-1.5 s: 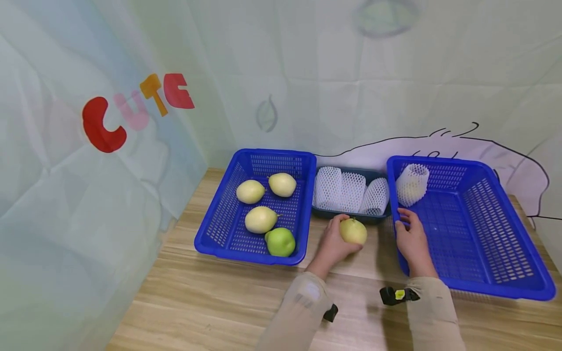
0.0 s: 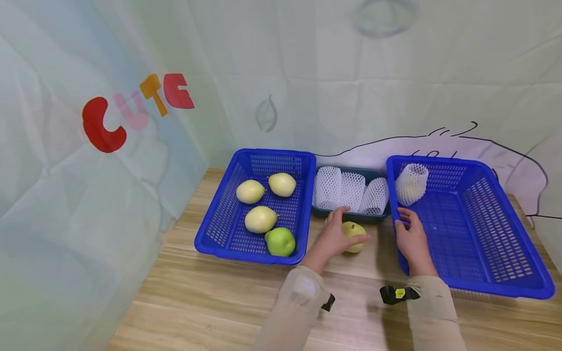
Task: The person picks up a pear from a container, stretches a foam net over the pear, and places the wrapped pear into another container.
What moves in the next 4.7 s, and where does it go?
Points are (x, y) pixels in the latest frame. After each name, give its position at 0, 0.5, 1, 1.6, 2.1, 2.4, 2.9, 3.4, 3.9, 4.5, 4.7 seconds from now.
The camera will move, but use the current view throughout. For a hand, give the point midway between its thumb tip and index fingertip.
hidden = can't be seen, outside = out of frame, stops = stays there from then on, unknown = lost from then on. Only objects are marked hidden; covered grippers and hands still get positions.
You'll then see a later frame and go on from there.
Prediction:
white foam net sleeve: (374, 197) (374, 197) (369, 196) (373, 182) (363, 177) (334, 202) (332, 207) (344, 201) (330, 206) (312, 196) (311, 196)
left hand: (344, 218) (310, 209) (307, 209) (307, 209) (308, 205) (313, 206) (316, 208) (320, 210) (309, 204) (295, 201) (295, 202)
right hand: (387, 214) (380, 199) (355, 193) (371, 172) (362, 165) (333, 186) (329, 192) (350, 186) (326, 189) (341, 208) (339, 217)

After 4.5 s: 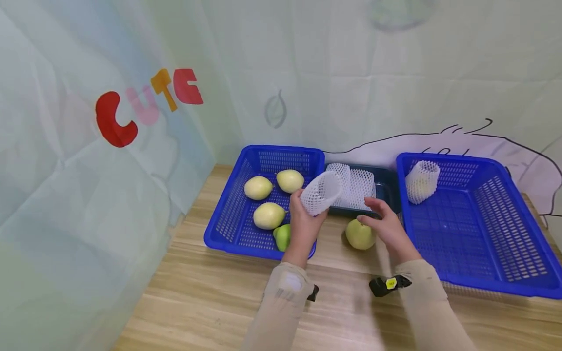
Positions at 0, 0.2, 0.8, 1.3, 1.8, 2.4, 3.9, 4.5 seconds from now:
pale yellow pear: (359, 234) (359, 234) (361, 233) (362, 227) (379, 195) (376, 200) (373, 210) (362, 210)
white foam net sleeve: (321, 193) (321, 193) (322, 193) (325, 195) (328, 197) (330, 198) (338, 207) (341, 207)
right hand: (351, 206) (348, 214) (350, 230) (350, 224) (369, 194) (367, 195) (364, 200) (357, 199)

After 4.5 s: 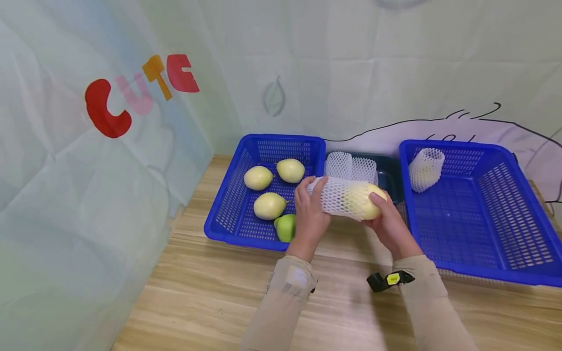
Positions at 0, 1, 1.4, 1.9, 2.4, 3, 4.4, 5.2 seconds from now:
pale yellow pear: (364, 201) (341, 200) (346, 204) (348, 199) (345, 198) (347, 196) (474, 155) (467, 175)
white foam net sleeve: (342, 198) (327, 198) (336, 205) (348, 197) (345, 193) (347, 191) (476, 153) (469, 171)
left hand: (315, 190) (335, 204) (336, 205) (332, 201) (332, 199) (333, 199) (318, 195) (316, 199)
right hand: (359, 190) (344, 194) (343, 193) (349, 194) (348, 194) (348, 193) (457, 149) (463, 174)

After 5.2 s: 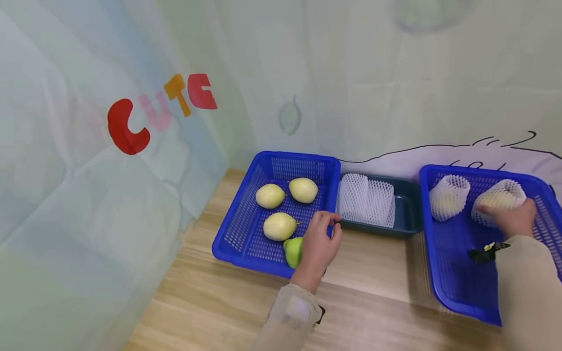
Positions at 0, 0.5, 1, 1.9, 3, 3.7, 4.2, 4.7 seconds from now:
pale yellow pear: (280, 226) (280, 226) (280, 226) (280, 226) (282, 215) (323, 196) (357, 197) (379, 212)
left hand: (327, 221) (327, 221) (327, 220) (288, 172) (279, 210) (315, 191) (349, 192) (370, 207)
right hand: (492, 202) (489, 205) (516, 207) (410, 236) stops

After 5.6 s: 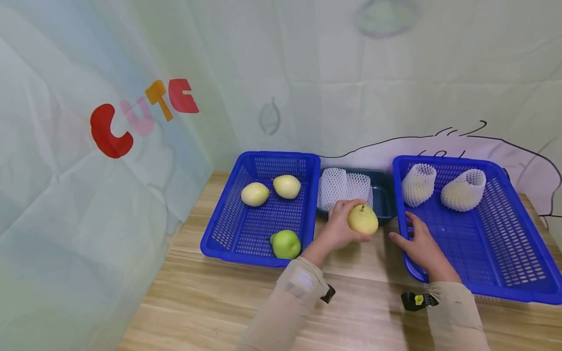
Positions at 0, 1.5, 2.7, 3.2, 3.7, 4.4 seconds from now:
pale yellow pear: (363, 220) (360, 239) (353, 243) stops
white foam net sleeve: (333, 186) (333, 186) (333, 186) (333, 186) (331, 190) (335, 202)
left hand: (355, 219) (351, 239) (312, 205) (308, 208) (309, 209) (317, 195)
right hand: (387, 221) (387, 221) (376, 203) (328, 177) (331, 182) (336, 190)

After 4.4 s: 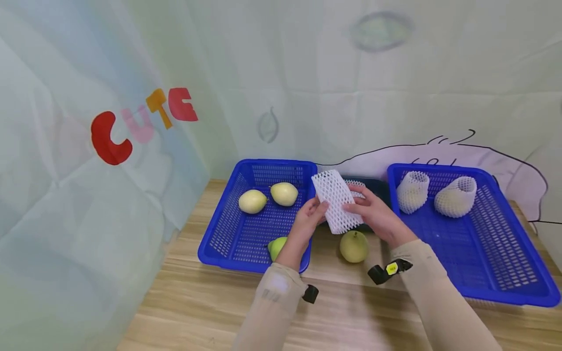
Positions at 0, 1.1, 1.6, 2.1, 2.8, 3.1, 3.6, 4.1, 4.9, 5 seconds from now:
pale yellow pear: (354, 247) (354, 247) (354, 245) (353, 233) (342, 220) (338, 217) (335, 208) stops
white foam net sleeve: (336, 201) (304, 196) (304, 196) (305, 196) (302, 196) (308, 196) (327, 199) (332, 199) stops
left hand: (315, 200) (284, 192) (279, 191) (279, 193) (286, 191) (297, 193) (320, 205) stops
right hand: (334, 196) (343, 224) (341, 240) (343, 233) (339, 217) (335, 216) (338, 208) (336, 205) unknown

